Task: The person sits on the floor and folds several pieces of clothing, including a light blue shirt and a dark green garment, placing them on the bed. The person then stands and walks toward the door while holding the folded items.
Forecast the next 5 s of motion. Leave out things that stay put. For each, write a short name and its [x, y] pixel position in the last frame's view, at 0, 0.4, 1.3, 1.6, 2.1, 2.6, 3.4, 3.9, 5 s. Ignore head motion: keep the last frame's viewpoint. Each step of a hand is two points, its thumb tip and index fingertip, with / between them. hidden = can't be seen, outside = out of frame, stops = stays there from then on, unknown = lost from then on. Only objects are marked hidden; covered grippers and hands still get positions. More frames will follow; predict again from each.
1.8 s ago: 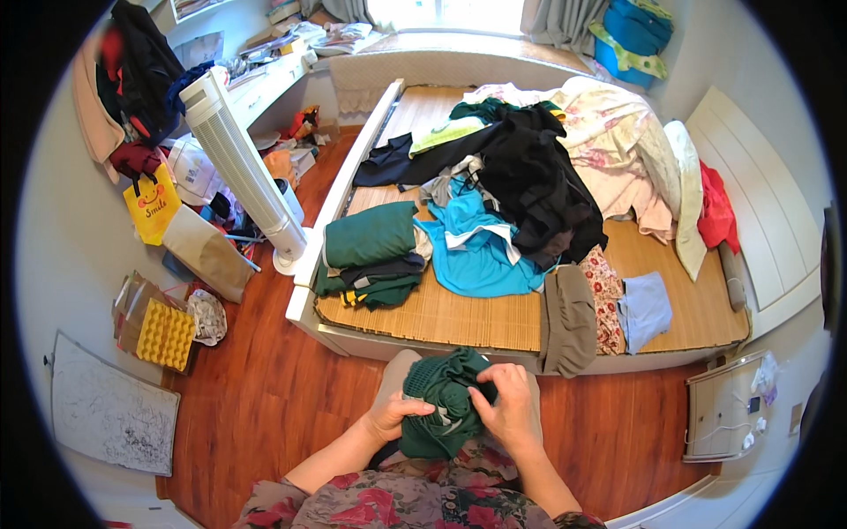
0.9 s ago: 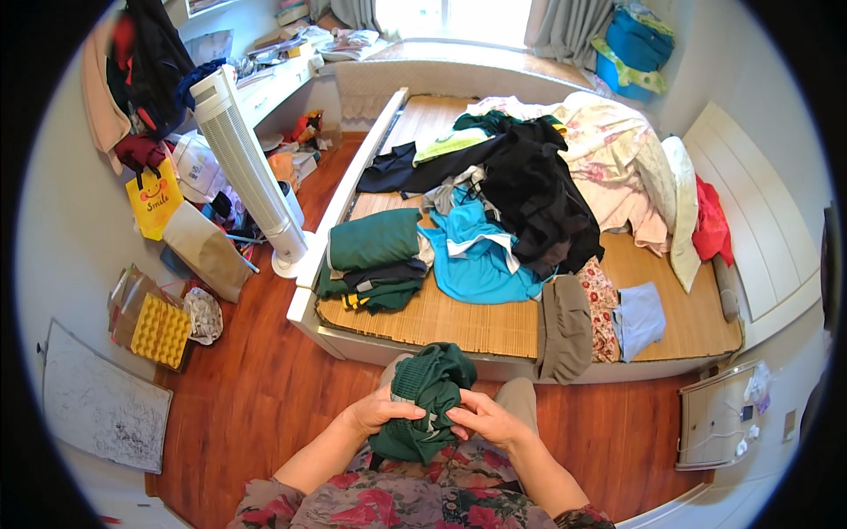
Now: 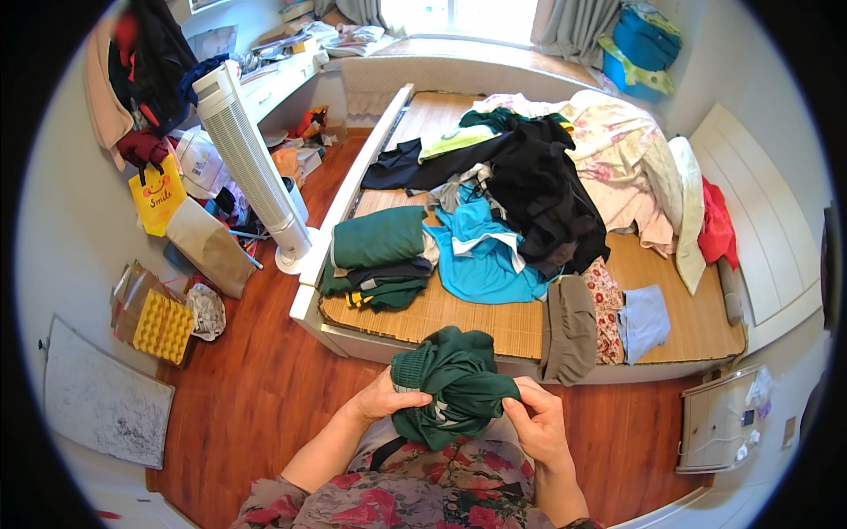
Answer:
dark green pants with gray stripe: [450, 386] [460, 387] [497, 390] [478, 396] [497, 387] [410, 375] [410, 369] [404, 370] [435, 371]
left hand: [432, 402]/[446, 359] [417, 387]/[430, 361] [356, 368]/[359, 347] [317, 375]/[323, 358] [416, 382]/[416, 366] [496, 405]/[490, 388] [478, 400]/[467, 398] [472, 393]/[464, 391] [469, 391]/[466, 370]
right hand: [506, 399]/[497, 392] [588, 386]/[576, 378] [718, 393]/[721, 372] [713, 387]/[712, 365] [669, 364]/[657, 351] [529, 389]/[514, 377] [505, 400]/[505, 380] [503, 411]/[506, 388] [494, 400]/[492, 377]

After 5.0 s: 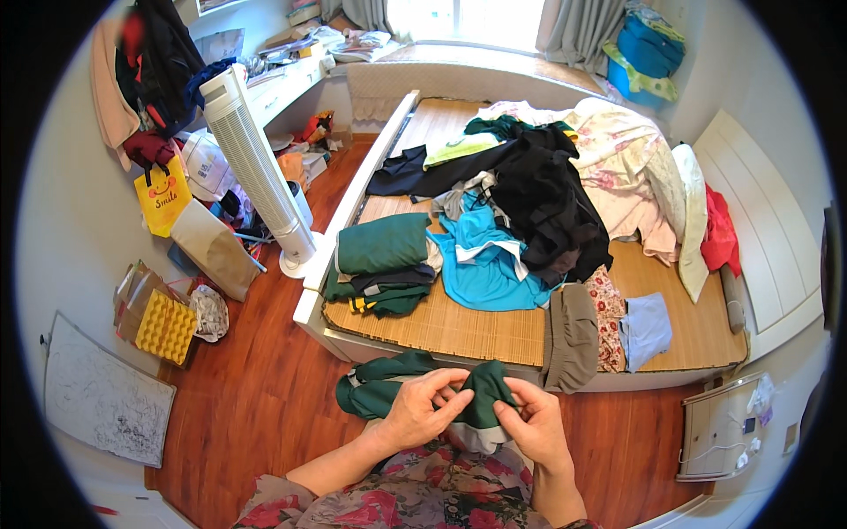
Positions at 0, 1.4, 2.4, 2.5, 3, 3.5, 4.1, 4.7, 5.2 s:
dark green pants with gray stripe: [437, 377] [403, 378] [444, 392] [449, 385] [456, 383] [458, 378] [430, 383] [456, 390] [459, 400]
left hand: [470, 397]/[468, 376] [473, 397]/[463, 396] [426, 351]/[448, 352] [424, 353]/[431, 342] [467, 414]/[461, 399] [472, 423]/[472, 412] [477, 432]/[473, 424] [411, 368]/[400, 342] [395, 389]/[387, 383]
right hand: [495, 407]/[493, 384] [491, 397]/[489, 381] [491, 393]/[493, 394] [494, 389]/[497, 392] [505, 383]/[504, 387] [510, 379]/[507, 387] [513, 379]/[506, 376] [543, 383]/[535, 379] [577, 367]/[567, 383]

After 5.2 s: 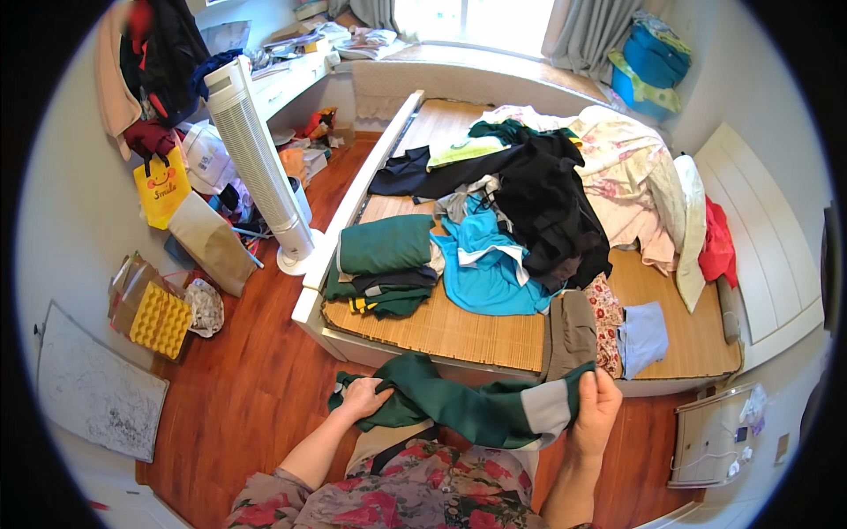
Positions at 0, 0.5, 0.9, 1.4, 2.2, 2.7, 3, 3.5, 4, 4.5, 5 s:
dark green pants with gray stripe: [461, 403] [415, 391] [501, 464] [498, 458] [505, 359] [507, 372] [518, 381] [508, 397] [468, 425] [464, 406] [488, 340]
left hand: [394, 390]/[385, 383] [406, 421]/[415, 407] [480, 523]/[500, 523] outside [428, 441]/[463, 427] [492, 430]/[516, 386] [494, 436]/[522, 383] [466, 431]/[484, 410] [426, 425]/[438, 408] [420, 415]/[430, 402] [405, 303]/[399, 294]
right hand: [581, 374]/[571, 390] [504, 392]/[507, 373] [493, 410]/[486, 379] [490, 453]/[473, 438] [581, 339]/[576, 330] [534, 387]/[545, 369] [548, 385]/[557, 369] [561, 392]/[564, 380] [524, 462]/[526, 444] [526, 408]/[527, 395] [585, 329]/[599, 322]

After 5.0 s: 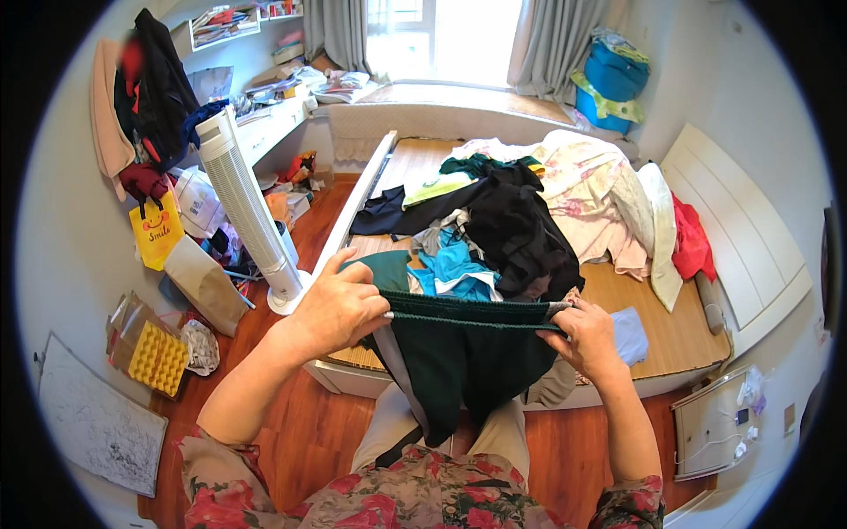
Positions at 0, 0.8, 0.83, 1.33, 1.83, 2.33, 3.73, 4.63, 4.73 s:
dark green pants with gray stripe: [457, 350] [468, 401] [469, 401] [455, 428] [479, 348] [475, 382] [463, 377] [463, 384] [446, 381]
left hand: [383, 324]/[377, 316] [467, 397]/[471, 387] [464, 402]/[465, 394] [399, 424]/[403, 418] [404, 330]/[392, 310] [400, 358]/[396, 345] [437, 389]/[448, 320] [465, 348]/[464, 336] [452, 339]/[451, 326]
right hand: [546, 335]/[558, 327] [487, 405]/[501, 398] [488, 413]/[501, 402] [516, 430]/[519, 422] [574, 327]/[587, 321] [568, 371]/[579, 364] [496, 370]/[497, 351] [480, 380]/[491, 352] [472, 397]/[480, 375]

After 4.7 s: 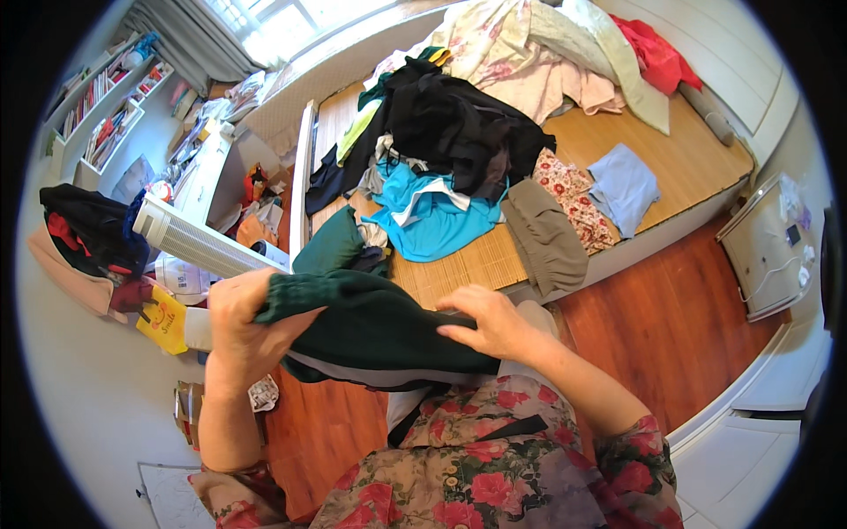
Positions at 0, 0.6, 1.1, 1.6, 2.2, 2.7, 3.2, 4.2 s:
dark green pants with gray stripe: [377, 333] [347, 395] [336, 439] [304, 422] [427, 385] [480, 363] [485, 363] [455, 347]
left hand: [323, 299]/[308, 289] [252, 409]/[233, 402] [220, 492]/[205, 477] [142, 442]/[132, 436] [269, 361]/[271, 364] [419, 393]/[405, 364] [442, 398]/[443, 379] [458, 374]/[446, 319]
right hand: [446, 329]/[442, 302] [465, 366]/[462, 359] [481, 376]/[474, 372] [479, 327]/[476, 323] [537, 310]/[541, 306] [560, 329]/[565, 321] [596, 344]/[582, 354] [510, 371]/[503, 352]

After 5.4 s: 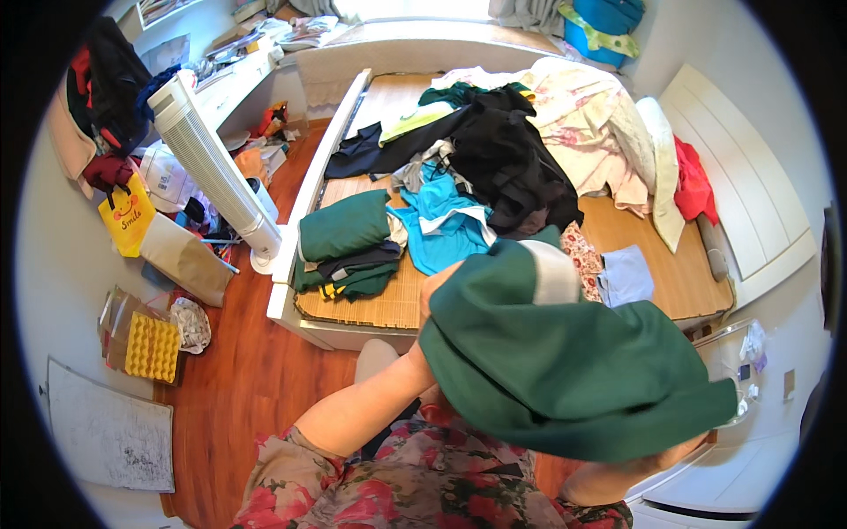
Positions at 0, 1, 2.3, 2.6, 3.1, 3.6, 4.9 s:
dark green pants with gray stripe: [562, 364] [456, 399] [449, 401] [451, 395] [478, 325] [494, 307] [446, 441]
left hand: [497, 311]/[490, 298] [437, 449]/[476, 398] [391, 420]/[400, 417] [393, 413]/[402, 402] [418, 312]/[423, 300] [407, 289]/[421, 272] [393, 511]/[438, 486]
right hand: [649, 424]/[656, 412] [468, 452]/[458, 444] [501, 422]/[490, 401] [506, 420]/[511, 407] [571, 318]/[578, 309] [604, 304]/[607, 294] outside

